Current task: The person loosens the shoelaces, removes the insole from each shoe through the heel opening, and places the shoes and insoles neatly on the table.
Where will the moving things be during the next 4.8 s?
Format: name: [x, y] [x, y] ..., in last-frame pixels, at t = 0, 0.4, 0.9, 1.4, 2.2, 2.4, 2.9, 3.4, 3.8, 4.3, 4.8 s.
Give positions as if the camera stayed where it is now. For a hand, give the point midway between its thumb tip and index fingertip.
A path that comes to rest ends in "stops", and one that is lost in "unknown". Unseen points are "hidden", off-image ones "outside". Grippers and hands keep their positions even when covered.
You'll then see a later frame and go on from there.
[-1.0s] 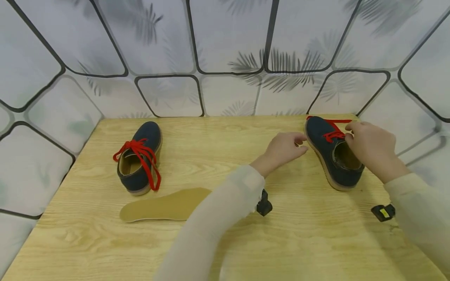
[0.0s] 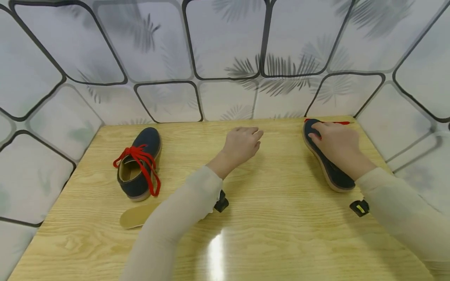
navy shoe with red laces: [139, 164] [139, 164] [139, 164] [139, 164] [139, 164] [139, 164] [139, 164] [139, 162] [144, 161] [151, 158] [163, 155]
red shoelace: [138, 155] [138, 155] [138, 155] [138, 155] [138, 155] [138, 155] [138, 155] [139, 153] [143, 151] [150, 148] [162, 144]
left hand: [261, 136] [241, 134] [217, 136] [191, 140] [140, 147] [130, 150] [121, 158] [127, 163] [133, 161] [140, 158] [152, 153]
right hand: [310, 131] [292, 133] [268, 133] [242, 135] [197, 146] [185, 149] [161, 159] [146, 161] [152, 160] [161, 159] [174, 156]

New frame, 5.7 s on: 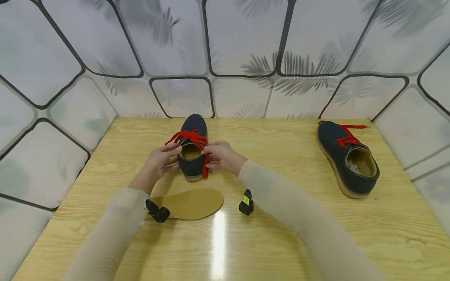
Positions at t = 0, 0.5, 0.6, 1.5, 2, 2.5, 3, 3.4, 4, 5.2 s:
navy shoe with red laces: [193, 148] [203, 147] [205, 148] [233, 150] [241, 152] [249, 159] [254, 164] [258, 172] [260, 178] [260, 178]
red shoelace: [192, 137] [202, 136] [204, 137] [233, 138] [241, 141] [249, 146] [254, 152] [258, 158] [260, 165] [260, 162]
left hand: [180, 145] [190, 145] [193, 144] [221, 146] [230, 150] [238, 156] [244, 163] [247, 170] [248, 176] [248, 176]
right hand: [204, 148] [213, 149] [216, 149] [245, 152] [254, 156] [263, 163] [268, 171] [271, 178] [276, 192] [278, 162]

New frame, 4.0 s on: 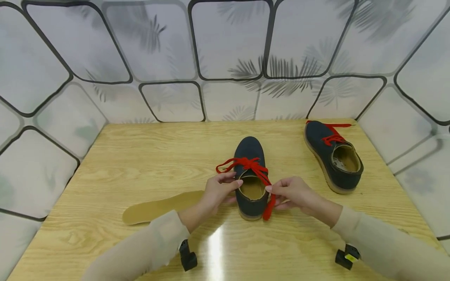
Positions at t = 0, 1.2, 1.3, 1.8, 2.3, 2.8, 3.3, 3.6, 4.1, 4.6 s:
right hand: [267, 191] [268, 162] [268, 164] [270, 167] [270, 154] [265, 151] [263, 154] stops

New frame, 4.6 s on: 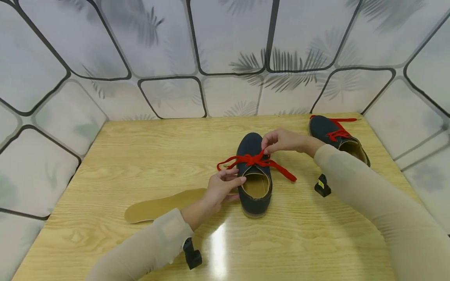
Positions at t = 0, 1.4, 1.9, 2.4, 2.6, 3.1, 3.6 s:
right hand: [264, 152] [275, 145] [279, 141] [279, 151] [280, 144] [280, 130] [290, 119]

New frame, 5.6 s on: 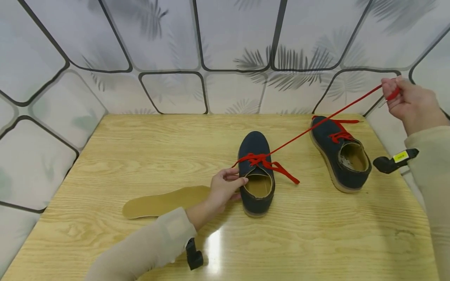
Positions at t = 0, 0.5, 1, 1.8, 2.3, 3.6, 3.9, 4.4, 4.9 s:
red shoelace: [271, 154] [273, 158] [275, 163] [275, 163] [275, 163] [265, 162] [264, 159] [264, 155] [268, 149]

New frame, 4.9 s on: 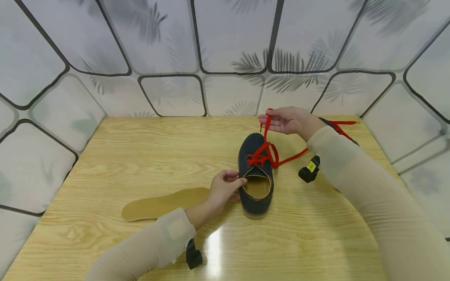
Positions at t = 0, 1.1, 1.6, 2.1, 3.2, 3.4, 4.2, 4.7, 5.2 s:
red shoelace: [266, 151] [277, 154] [280, 153] [273, 157] [273, 157] [273, 157] [273, 157] [262, 158] [257, 159]
right hand: [264, 112] [317, 102] [330, 105] [327, 113] [302, 124] [298, 127] [278, 156] [268, 165] [260, 163]

